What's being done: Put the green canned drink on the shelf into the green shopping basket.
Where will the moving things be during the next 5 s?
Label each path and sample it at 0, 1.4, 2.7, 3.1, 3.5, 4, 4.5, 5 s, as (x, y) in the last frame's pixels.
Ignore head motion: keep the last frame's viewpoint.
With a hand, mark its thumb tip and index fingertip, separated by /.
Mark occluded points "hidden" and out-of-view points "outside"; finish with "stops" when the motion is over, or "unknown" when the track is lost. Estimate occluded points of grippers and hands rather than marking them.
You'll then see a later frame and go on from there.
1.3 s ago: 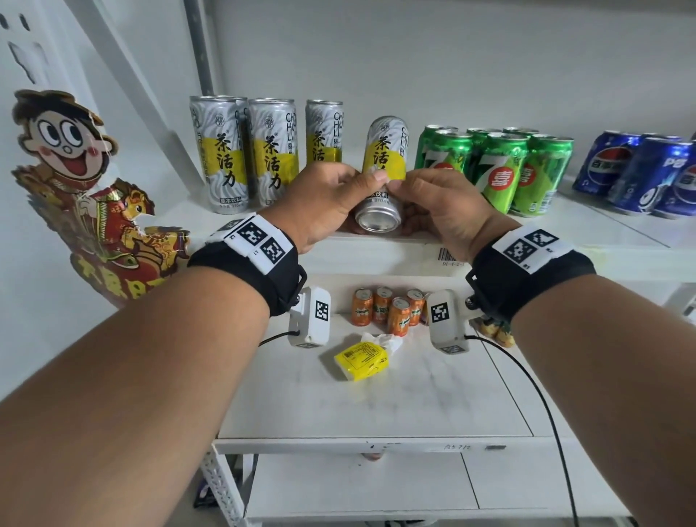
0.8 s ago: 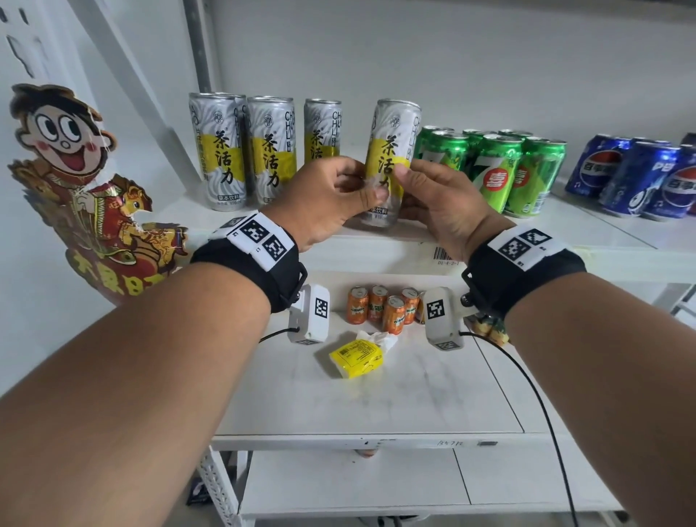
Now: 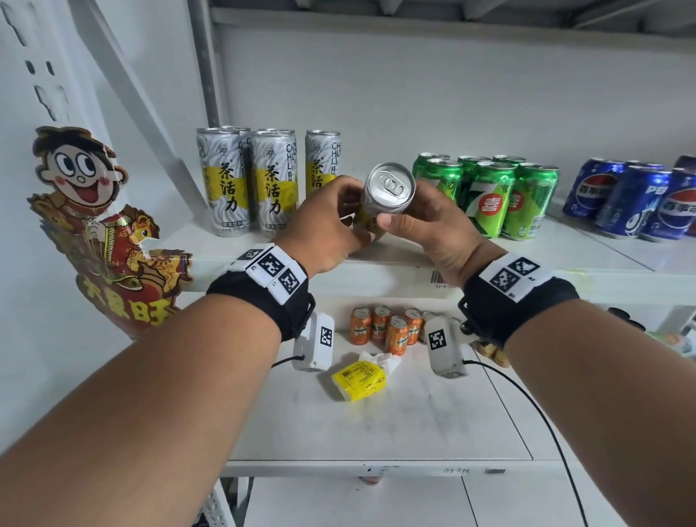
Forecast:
tall silver and yellow tea can: (383, 198) (397, 192) (396, 191) (390, 197) (396, 191) (391, 193) (376, 173) (365, 174)
left hand: (375, 238)/(370, 199) (398, 241)/(386, 209) (401, 249)/(387, 225) (385, 253)/(375, 216) (399, 249)/(380, 215) (399, 249)/(383, 216) (386, 208)/(369, 186) (349, 152)/(347, 133)
right hand: (380, 220)/(384, 195) (393, 207)/(393, 194) (396, 195)/(390, 203) (396, 203)/(391, 208) (385, 190)/(384, 204) (393, 192)/(390, 198) (365, 144)/(369, 111) (346, 148)/(346, 137)

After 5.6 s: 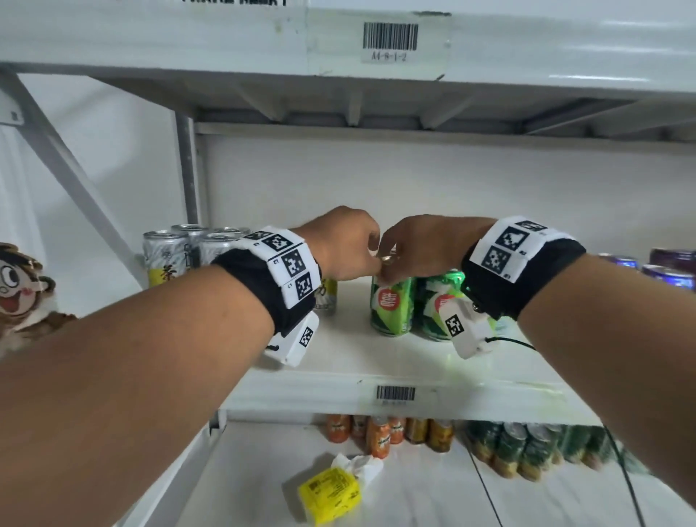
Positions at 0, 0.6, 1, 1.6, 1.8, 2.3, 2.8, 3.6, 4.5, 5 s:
green 7-Up can: (391, 300) (391, 356) (501, 363) (593, 361) (592, 360) (590, 363) (585, 360) (580, 352) (587, 355) (587, 356)
left hand: (381, 263)/(374, 249) (424, 349)/(421, 327) (484, 346)/(466, 306) (513, 359)/(481, 315) (508, 346)/(484, 319) (515, 374)/(486, 314) (510, 372)/(482, 311) (537, 373)/(486, 312) (518, 363)/(471, 310) (531, 365)/(493, 319)
right hand: (381, 278)/(387, 258) (383, 306)/(396, 275) (447, 307)/(454, 292) (503, 313)/(488, 301) (505, 307)/(484, 308) (508, 339)/(497, 305) (509, 325)/(493, 297) (493, 326)/(483, 305) (500, 316)/(487, 298) (500, 308)/(483, 303)

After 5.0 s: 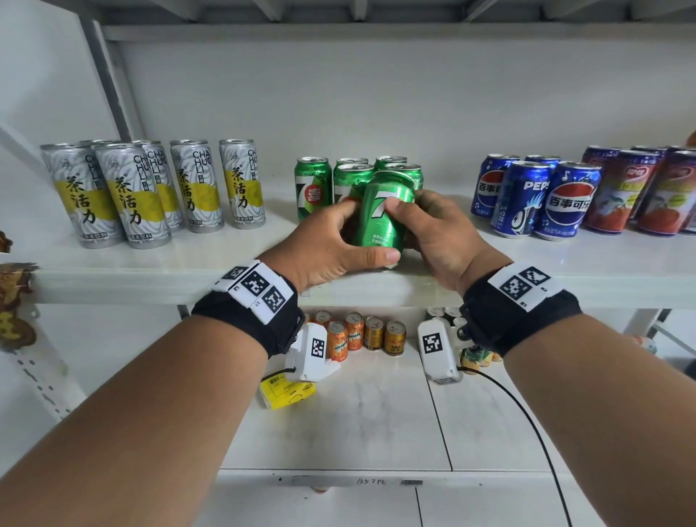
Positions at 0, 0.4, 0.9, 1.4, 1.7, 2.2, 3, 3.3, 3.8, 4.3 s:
green 7-Up can: (384, 217) (381, 220) (385, 217) (377, 221) (340, 210) (256, 205) (252, 181) (286, 183) (290, 195) hidden
green 7-Up can: (313, 188) (313, 188) (313, 188) (313, 188) (313, 188) (313, 188) (303, 194) (307, 208) (305, 209) (271, 214)
left hand: (400, 250)/(386, 216) (389, 261)/(377, 205) (392, 258)/(373, 203) (392, 252)/(381, 217) (353, 245)/(343, 204) (257, 220)/(251, 169) (260, 177)/(250, 149) (287, 184)/(279, 157) (287, 188)/(286, 149) (277, 233)/(286, 193)
right hand: (387, 203)/(381, 202) (392, 212)/(387, 195) (381, 215)/(380, 193) (384, 206)/(381, 195) (329, 192)/(340, 178) (242, 133)/(269, 160) (290, 191)/(294, 155) (286, 197)/(288, 176) (281, 196)/(286, 175) (250, 189)/(267, 162)

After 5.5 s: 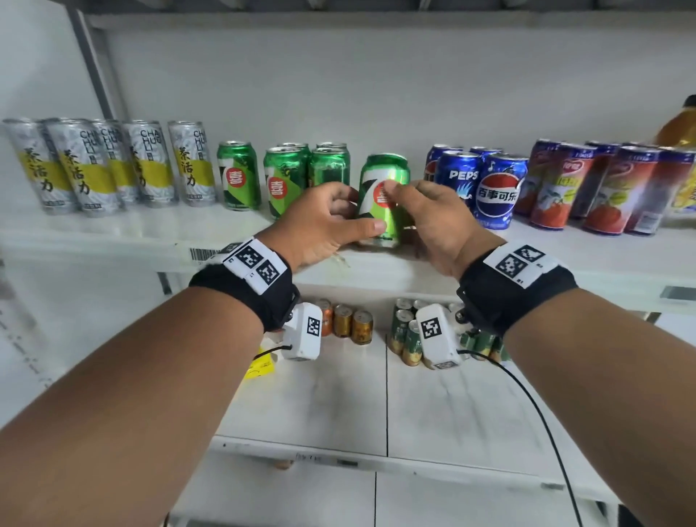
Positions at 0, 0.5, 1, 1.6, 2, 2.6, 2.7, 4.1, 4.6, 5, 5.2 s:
green 7-Up can: (383, 200) (378, 204) (377, 200) (393, 206) (390, 200) (389, 201) (382, 203) (386, 205) (385, 205) (326, 178) (265, 167)
left hand: (382, 228)/(365, 205) (381, 224)/(374, 212) (385, 243)/(374, 194) (391, 225)/(373, 206) (395, 239)/(375, 206) (391, 235)/(374, 203) (388, 233)/(372, 201) (390, 224)/(380, 207) (387, 224)/(377, 207) (334, 191)/(324, 163) (274, 168)/(265, 149)
right hand: (382, 188)/(382, 199) (375, 181)/(373, 204) (380, 199)/(390, 177) (396, 177)/(391, 186) (384, 186)/(386, 193) (383, 191)/(383, 188) (391, 193)/(385, 189) (394, 189)/(394, 171) (389, 188)/(391, 185) (303, 149)/(329, 143) (242, 132)/(273, 135)

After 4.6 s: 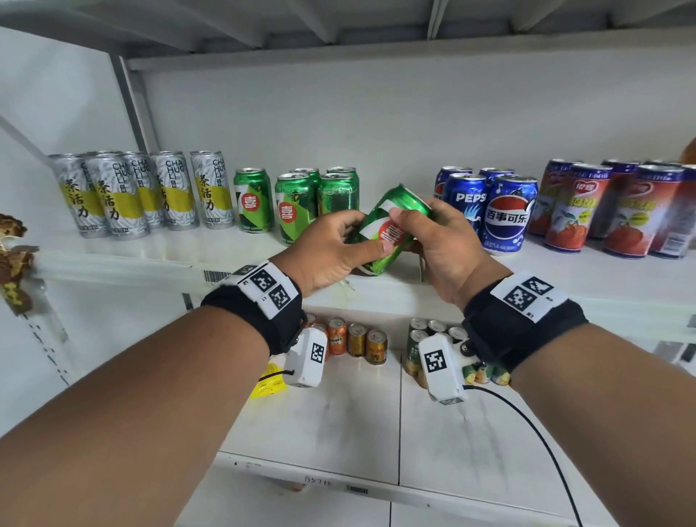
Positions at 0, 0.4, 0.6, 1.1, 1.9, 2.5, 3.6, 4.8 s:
green 7-Up can: (388, 229) (330, 206) (275, 196) (245, 211) (233, 208) stops
green 7-Up can: (295, 206) (297, 209) (297, 209) (299, 211) (287, 217) (390, 215) (426, 224) (416, 224)
left hand: (390, 248)/(381, 231) (335, 218)/(328, 190) (277, 197)/(272, 179) (243, 205)/(249, 185) (236, 202)/(251, 166) (387, 238)/(381, 219) (417, 242)/(409, 233) (426, 268)/(411, 214)
right hand: (391, 214)/(395, 209) (306, 179)/(332, 171) (250, 164)/(280, 165) (266, 182)/(286, 181) (250, 203)/(258, 183) (361, 189)/(379, 156) (429, 221)/(424, 230) (412, 249)/(433, 219)

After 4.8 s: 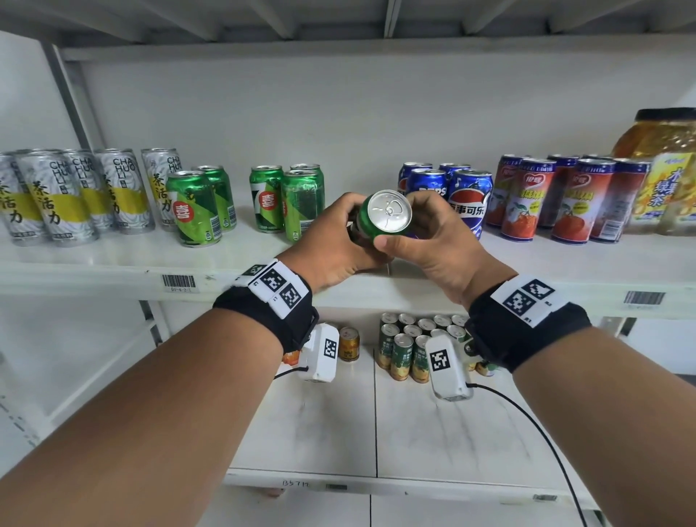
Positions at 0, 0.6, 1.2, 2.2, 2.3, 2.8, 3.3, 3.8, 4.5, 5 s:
green 7-Up can: (382, 217) (394, 222) (391, 221) (395, 222) (392, 221) (387, 224) (385, 224) (383, 224) (216, 190) (201, 192)
left hand: (393, 260)/(376, 208) (393, 252)/(383, 226) (397, 254)/(389, 223) (394, 252)/(380, 219) (402, 253)/(383, 218) (389, 241)/(387, 225) (386, 229)/(382, 223) (391, 248)/(383, 227) (228, 197)/(222, 156) (210, 189)/(205, 168)
right hand: (378, 242)/(397, 211) (404, 200)/(392, 212) (396, 214)/(401, 209) (406, 224)/(404, 210) (399, 221)/(402, 211) (397, 213)/(401, 211) (393, 209)/(395, 211) (382, 201)/(386, 209) (215, 132)/(226, 143) (251, 187)/(262, 167)

